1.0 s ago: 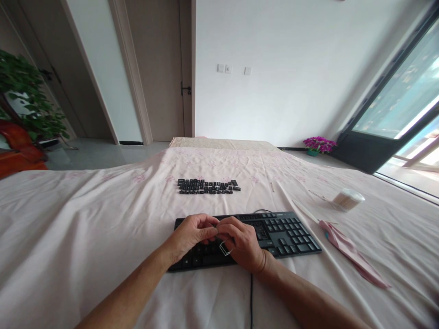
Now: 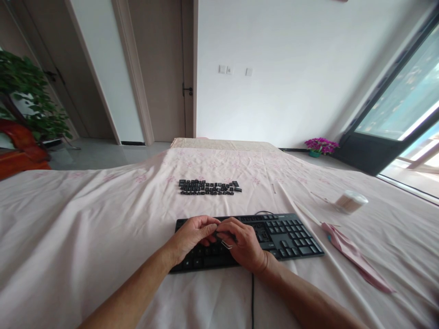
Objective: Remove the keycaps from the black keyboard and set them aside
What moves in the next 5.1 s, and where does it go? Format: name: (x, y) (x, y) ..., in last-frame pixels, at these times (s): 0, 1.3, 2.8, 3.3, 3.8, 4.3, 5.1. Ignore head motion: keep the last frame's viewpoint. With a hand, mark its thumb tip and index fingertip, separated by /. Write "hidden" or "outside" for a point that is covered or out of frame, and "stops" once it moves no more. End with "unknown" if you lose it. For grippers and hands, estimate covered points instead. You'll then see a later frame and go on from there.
wire keycap puller: (225, 241) (225, 239) (233, 229) (248, 191) hidden hidden (215, 171)
black keycap: (215, 230) (217, 229) (220, 224) (238, 189) (215, 177) (208, 179) hidden
left hand: (218, 225)/(221, 224) (219, 226)/(220, 223) (216, 222)/(219, 222) (210, 226)/(216, 226) (210, 226)/(216, 226) (210, 225)/(216, 226) (208, 222)/(214, 222)
right hand: (222, 233)/(217, 231) (223, 231)/(218, 232) (226, 225)/(223, 226) (242, 190)/(241, 190) (217, 175)/(217, 176) (212, 178)/(211, 178) (210, 169)/(210, 175)

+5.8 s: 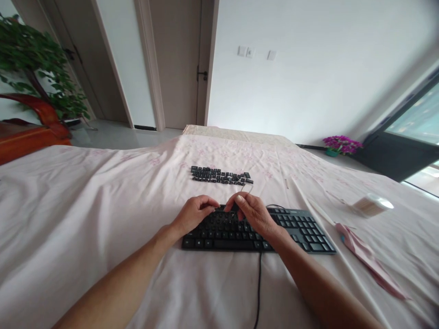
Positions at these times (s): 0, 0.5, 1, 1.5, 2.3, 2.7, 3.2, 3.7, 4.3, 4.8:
wire keycap puller: (239, 197) (250, 210) (253, 222) (258, 223) (244, 211) (247, 179) hidden hidden (243, 165) (271, 210)
black keycap: hidden hidden hidden hidden (236, 211) (238, 183) (227, 168) (224, 170) hidden hidden
left hand: (214, 209)/(219, 207) (223, 221)/(232, 221) (244, 231)/(240, 230) (248, 228)/(243, 229) (236, 217)/(236, 196) (231, 214)/(236, 197) (231, 218)/(240, 206) (231, 218)/(241, 210) (233, 219)/(241, 212) (235, 222)/(244, 218)
right hand: (236, 193)/(228, 204) (248, 209)/(240, 226) (252, 216)/(245, 231) (259, 218)/(251, 231) (239, 212)/(238, 215) (241, 182)/(239, 182) (230, 167)/(229, 168) (227, 169)/(226, 169) (237, 163)/(233, 174) (268, 201)/(257, 213)

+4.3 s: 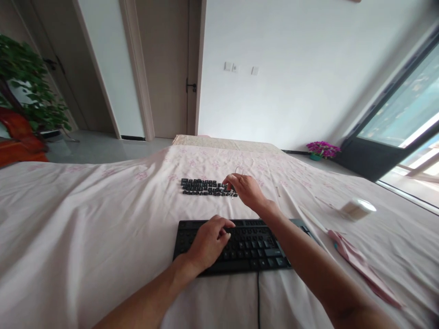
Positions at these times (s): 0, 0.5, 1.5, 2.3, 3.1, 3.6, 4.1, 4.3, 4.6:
wire keycap puller: (235, 177) (265, 225) (253, 240) (257, 245) (263, 233) (247, 225) (250, 201) hidden hidden
black keycap: hidden hidden hidden hidden (242, 233) (238, 224) (236, 206) (230, 184) (221, 177)
left hand: (227, 236)/(235, 228) (229, 240)/(238, 235) (244, 248)/(241, 249) (248, 245)/(244, 251) (240, 236)/(243, 226) (238, 230)/(235, 214) (236, 228)/(236, 212) (235, 232)/(239, 223) (234, 233)/(241, 225)
right hand: (228, 176)/(224, 186) (261, 215)/(251, 228) (251, 241)/(244, 254) (258, 250)/(249, 258) (273, 227)/(253, 231) (243, 225)/(241, 227) (240, 206)/(240, 206) (234, 185)/(234, 184) (225, 177)/(224, 177)

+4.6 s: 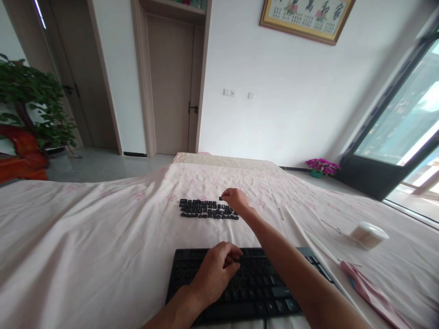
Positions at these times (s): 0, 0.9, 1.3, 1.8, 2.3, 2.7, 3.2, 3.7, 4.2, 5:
wire keycap puller: hidden hidden (232, 194) (270, 237) (273, 265) (271, 275) (265, 278) (269, 279) (272, 285) (278, 287)
left hand: (235, 267)/(243, 256) (235, 268)/(244, 257) (236, 267)/(243, 258) (238, 270)/(245, 267) (246, 283)/(254, 276) (253, 278)/(253, 282) (250, 281)/(251, 290) (256, 282)/(253, 289) (259, 282)/(255, 294) (259, 282)/(261, 276)
right hand: (225, 198)/(224, 198) (223, 201)/(222, 200) (226, 189)/(224, 200) (264, 237)/(257, 236) (270, 260)/(256, 270) (261, 272)/(253, 287) (256, 276)/(251, 293) (264, 276)/(258, 293) (271, 288)/(263, 300) (277, 279)/(260, 284)

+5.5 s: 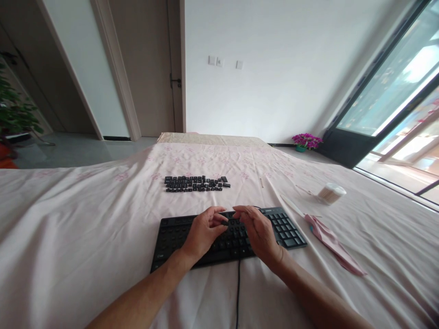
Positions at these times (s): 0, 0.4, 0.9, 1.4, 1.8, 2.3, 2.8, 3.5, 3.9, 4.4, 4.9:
wire keycap puller: (241, 215) (236, 216) (236, 218) (234, 212) (230, 180) hidden hidden hidden hidden (216, 168) (244, 199)
black keycap: (225, 223) (224, 223) (225, 222) (224, 221) (219, 185) (212, 175) (209, 174) (210, 176) (210, 177) hidden hidden
left hand: (227, 227)/(226, 211) (226, 228)/(224, 206) (225, 228)/(225, 207) (225, 228)/(225, 206) (223, 226)/(225, 208) (223, 230)/(232, 221) (222, 231)/(233, 225) stops
right hand: (244, 214)/(234, 210) (231, 220)/(227, 220) (230, 222)/(229, 223) (229, 219)/(229, 221) (222, 183)/(222, 184) (216, 175)/(216, 176) (213, 173)/(213, 174) (212, 175)/(210, 175) (212, 176)/(210, 176) (211, 164)/(209, 175) (244, 183)/(232, 195)

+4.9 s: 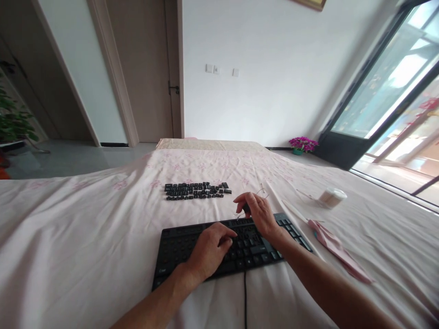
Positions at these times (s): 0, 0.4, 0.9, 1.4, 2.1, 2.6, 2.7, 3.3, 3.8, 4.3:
black keyboard: (233, 247) (233, 247) (230, 250) (220, 248) (223, 248) (223, 248) (223, 248) (223, 248) (226, 250) (228, 252)
wire keycap puller: (248, 207) (260, 224) (277, 214) (274, 219) (272, 220) (244, 234) (244, 234) (241, 239) (245, 244) (252, 242)
left hand: (228, 240)/(237, 236) (233, 246)/(241, 240) (242, 285)/(251, 250) (225, 270)/(241, 254) (204, 256)/(211, 248) (220, 248)/(227, 241) (221, 249)/(229, 241) (226, 251)/(230, 249) (237, 244)/(232, 251) (236, 244)/(235, 248)
right hand: (248, 191)/(235, 202) (267, 206)/(249, 216) (287, 200)/(267, 205) (287, 206)/(261, 211) (281, 206)/(261, 213) (238, 230)/(234, 236) (239, 230)/(233, 238) (234, 236)/(229, 245) (237, 245)/(236, 256) (245, 237)/(235, 249)

